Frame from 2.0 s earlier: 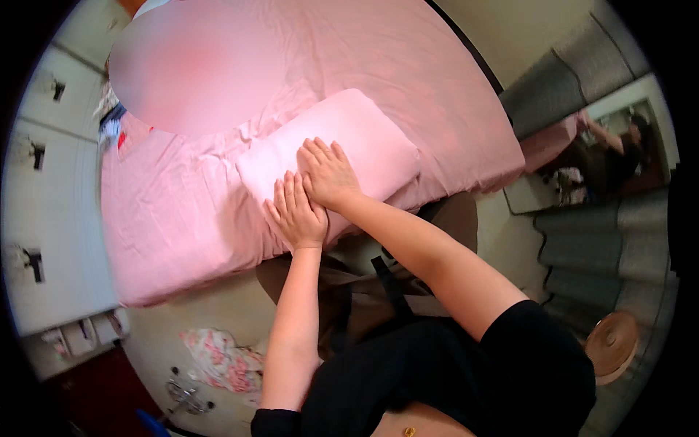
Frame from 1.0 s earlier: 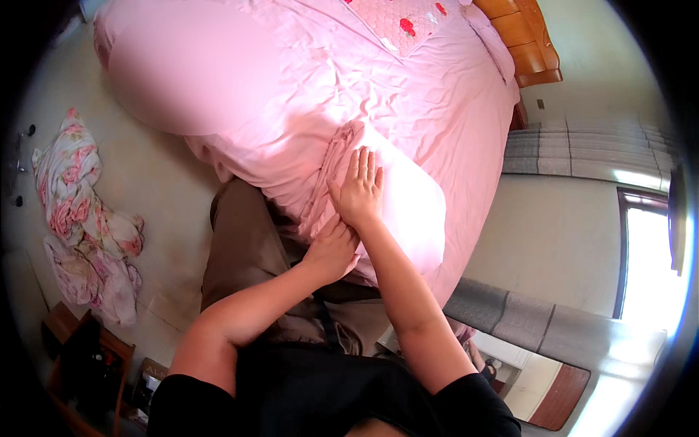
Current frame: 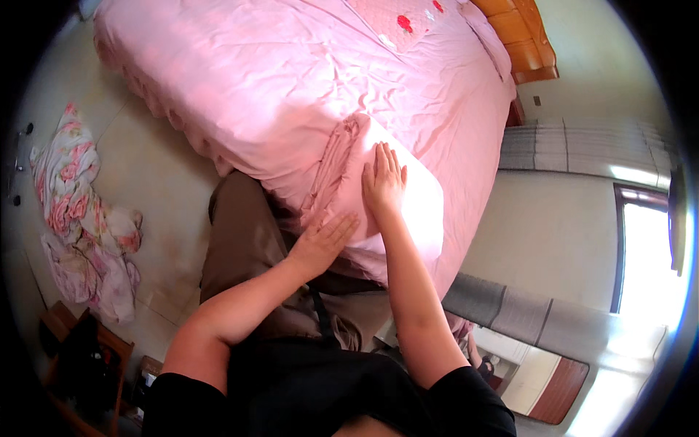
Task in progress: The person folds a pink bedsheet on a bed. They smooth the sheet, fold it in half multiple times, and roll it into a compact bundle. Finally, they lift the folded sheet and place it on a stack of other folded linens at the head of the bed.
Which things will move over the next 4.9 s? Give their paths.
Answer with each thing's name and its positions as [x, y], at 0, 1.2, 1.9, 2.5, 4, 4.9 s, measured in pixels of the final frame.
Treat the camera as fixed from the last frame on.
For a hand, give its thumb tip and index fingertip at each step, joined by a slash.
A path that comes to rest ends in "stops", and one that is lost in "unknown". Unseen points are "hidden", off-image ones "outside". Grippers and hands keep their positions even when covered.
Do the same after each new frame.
folded pink bedsheet: [376, 193] [379, 195] [386, 198] [386, 198] [390, 186] [362, 208]
left hand: [340, 247]/[354, 222] [315, 196]/[313, 193] [353, 200]/[370, 166] [352, 203]/[364, 171] [377, 158]/[376, 135] [265, 167]/[275, 164]
right hand: [368, 165]/[383, 145] [414, 229]/[401, 231] [371, 214]/[394, 204] [387, 221]/[410, 222] [398, 197]/[391, 182] [298, 209]/[337, 188]

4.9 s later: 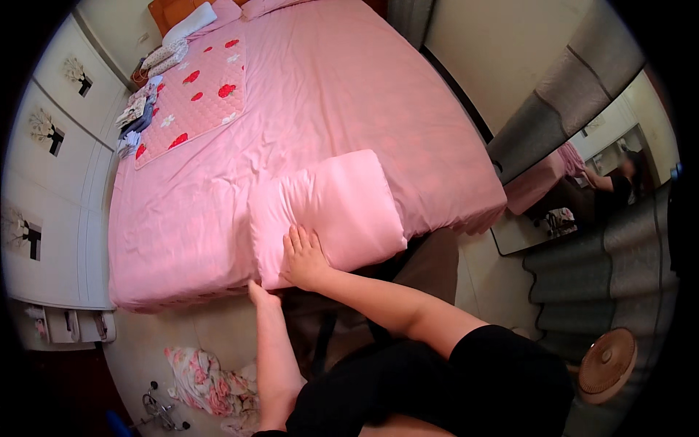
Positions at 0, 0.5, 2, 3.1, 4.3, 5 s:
left hand: [252, 269]/[260, 259] [302, 233]/[291, 212] [350, 235]/[339, 207] [300, 245]/[282, 221] [293, 238]/[274, 217] [296, 228]/[279, 208]
right hand: [283, 270]/[289, 233] [335, 192]/[342, 166] [351, 213]/[352, 188] [365, 237]/[365, 211] [344, 220]/[352, 189] [329, 188]/[335, 167]

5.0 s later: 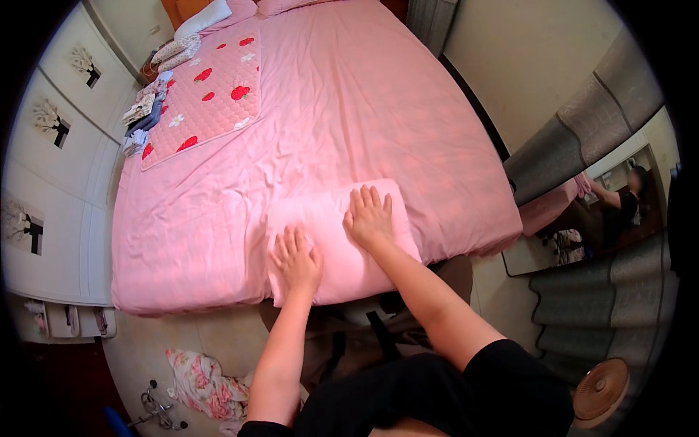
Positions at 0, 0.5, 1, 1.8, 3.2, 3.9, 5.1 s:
folded pink bedsheet: [340, 240] [340, 240] [340, 240] [338, 247] [341, 243] [305, 248] [310, 258]
left hand: [313, 251]/[297, 228] [317, 245]/[302, 222] [304, 263]/[287, 239] [297, 257]/[267, 244] [299, 258]/[289, 262] [251, 262]/[248, 267] [275, 280]/[271, 287]
right hand: [350, 212]/[357, 189] [352, 216]/[357, 195] [372, 245]/[375, 215] [386, 262]/[398, 233] [391, 242]/[387, 246] [356, 230]/[355, 239] [354, 246]/[356, 254]

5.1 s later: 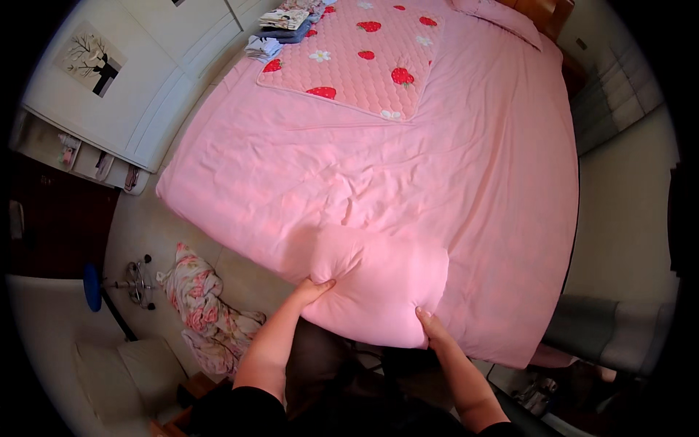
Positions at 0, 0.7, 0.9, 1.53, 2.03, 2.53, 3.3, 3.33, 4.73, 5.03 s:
folded pink bedsheet: [376, 286] [266, 280] [227, 276] [171, 249] [135, 214] [113, 186] [137, 113] [139, 109] outside outside
left hand: [334, 281]/[323, 278] [220, 274]/[222, 276] [184, 277]/[188, 281] [138, 258]/[145, 262] [113, 223]/[118, 229] [94, 187]/[100, 191] [121, 108]/[123, 111] [123, 102]/[126, 104] outside outside
right hand: [417, 306]/[410, 306] [324, 286]/[319, 299] [277, 275]/[275, 289] [205, 230]/[207, 247] [154, 190]/[155, 210] [129, 173]/[134, 190] [151, 114]/[152, 126] [153, 110]/[154, 122] [251, 9]/[250, 14] outside

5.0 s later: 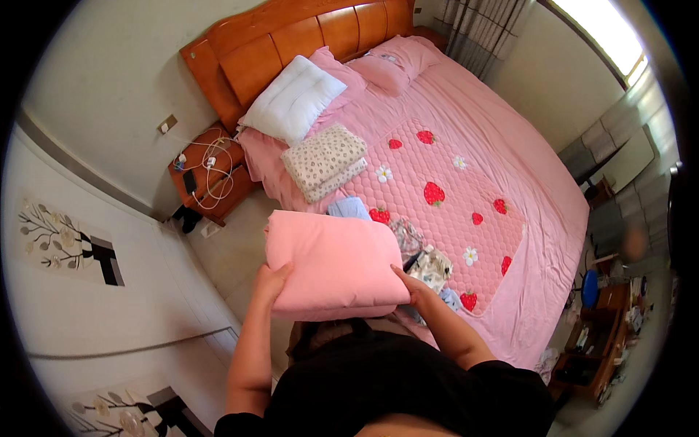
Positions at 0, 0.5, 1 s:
folded pink bedsheet: [333, 263] [315, 145] [333, 164]
left hand: [290, 262]/[281, 263] [276, 151]/[274, 155] [317, 182]/[310, 185]
right hand: [390, 263]/[375, 272] [370, 137]/[370, 151] [368, 147]/[376, 152]

